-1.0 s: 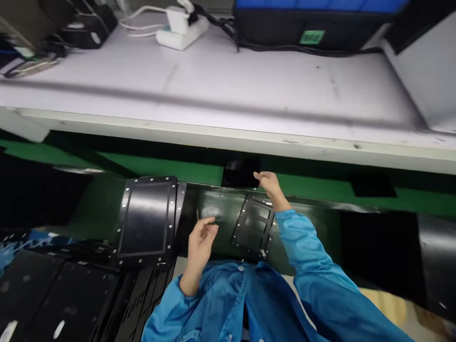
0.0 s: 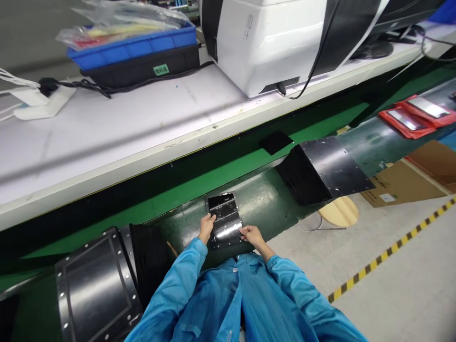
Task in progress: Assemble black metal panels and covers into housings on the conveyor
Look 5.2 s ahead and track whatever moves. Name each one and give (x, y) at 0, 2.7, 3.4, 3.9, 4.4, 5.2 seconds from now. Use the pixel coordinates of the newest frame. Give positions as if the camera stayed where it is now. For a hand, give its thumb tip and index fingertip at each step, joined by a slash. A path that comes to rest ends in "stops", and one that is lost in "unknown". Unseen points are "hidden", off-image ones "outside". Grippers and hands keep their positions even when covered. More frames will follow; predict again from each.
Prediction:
black cover plate with silver studs: (96, 290) (96, 290) (96, 290) (96, 290) (110, 281) (221, 233)
black base frame with slots: (226, 226) hidden hidden (220, 229) (216, 230) hidden
glossy black glass panel: (226, 218) hidden hidden (220, 226) (215, 226) hidden
right hand: (239, 229)/(241, 233) (222, 209)/(221, 208) unknown

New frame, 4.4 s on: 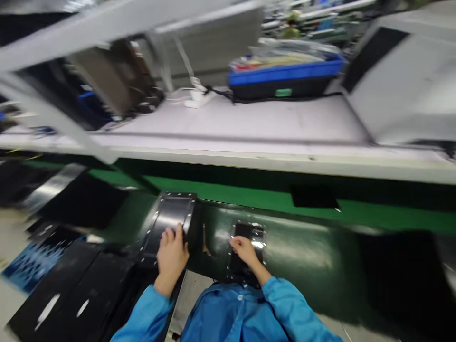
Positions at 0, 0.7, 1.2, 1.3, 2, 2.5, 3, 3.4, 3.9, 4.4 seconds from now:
black cover plate with silver studs: (169, 226) (249, 257) (240, 258) (249, 258) (330, 280) (341, 255) stops
black cover plate with white and yellow stickers: hidden (189, 215) (189, 215) (189, 215) (189, 215) (189, 215) (179, 224) (188, 240) (248, 242) (234, 230)
black base frame with silver studs: hidden hidden hidden hidden hidden hidden hidden hidden (245, 236) (238, 225)
left hand: (182, 242)/(178, 225) (237, 262)/(233, 261) unknown
right hand: (229, 242)/(229, 245) (265, 258)/(264, 260) (259, 257)/(263, 261) (264, 258)/(268, 261) (354, 286)/(365, 290) (287, 210)/(286, 212) (197, 227)/(197, 228) (207, 237)/(208, 234) (243, 256)/(242, 250) (230, 229)/(236, 228)

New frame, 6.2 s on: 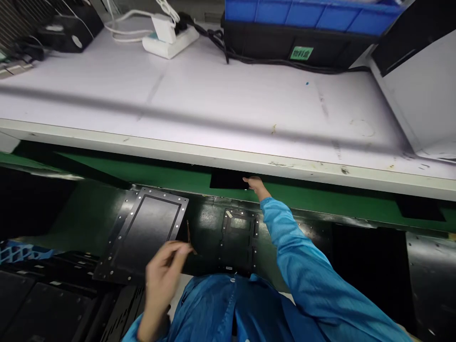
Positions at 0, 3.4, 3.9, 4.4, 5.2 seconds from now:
glossy black glass panel: (229, 179) (240, 240) (242, 229) (242, 238) (242, 256)
black cover plate with white and yellow stickers: (148, 233) (148, 233) (148, 233) (148, 233) (166, 269)
black base frame with silver studs: (238, 240) (243, 236) (243, 225) (242, 221) (240, 264)
left hand: (189, 248)/(191, 247) (225, 231)/(229, 221) (234, 229)/(229, 220) (232, 222)/(232, 215) (165, 268)/(164, 247)
right hand: (242, 178)/(246, 180) (254, 237)/(257, 227) (253, 233)/(255, 227) (252, 225)/(253, 222) (228, 257)/(228, 254)

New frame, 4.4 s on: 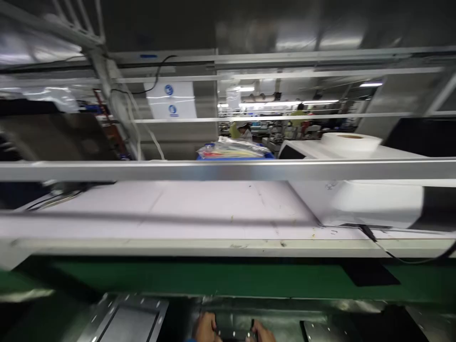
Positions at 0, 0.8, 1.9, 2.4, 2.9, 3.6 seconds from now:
black cover plate with white and yellow stickers: (132, 321) outside outside outside outside outside
black base frame with silver studs: (232, 331) outside hidden hidden hidden hidden
left hand: (220, 338)/(219, 323) outside unknown
right hand: (246, 335)/(248, 330) outside outside outside outside unknown

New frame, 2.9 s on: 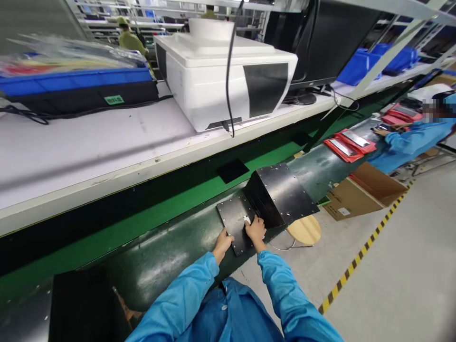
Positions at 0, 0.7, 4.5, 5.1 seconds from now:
black cover plate with white and yellow stickers: (238, 222) (227, 222) stops
black cover plate with white label: (25, 314) outside outside outside
glossy black glass panel: (233, 171) (233, 171) (195, 187) (189, 187)

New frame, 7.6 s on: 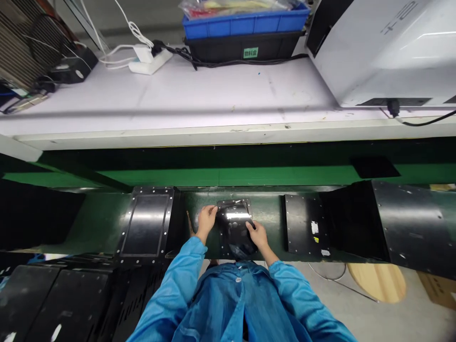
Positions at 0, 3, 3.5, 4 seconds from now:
glossy black glass panel: (237, 226) hidden hidden (217, 224)
left hand: (217, 208)/(218, 210) (223, 199)/(217, 202) unknown

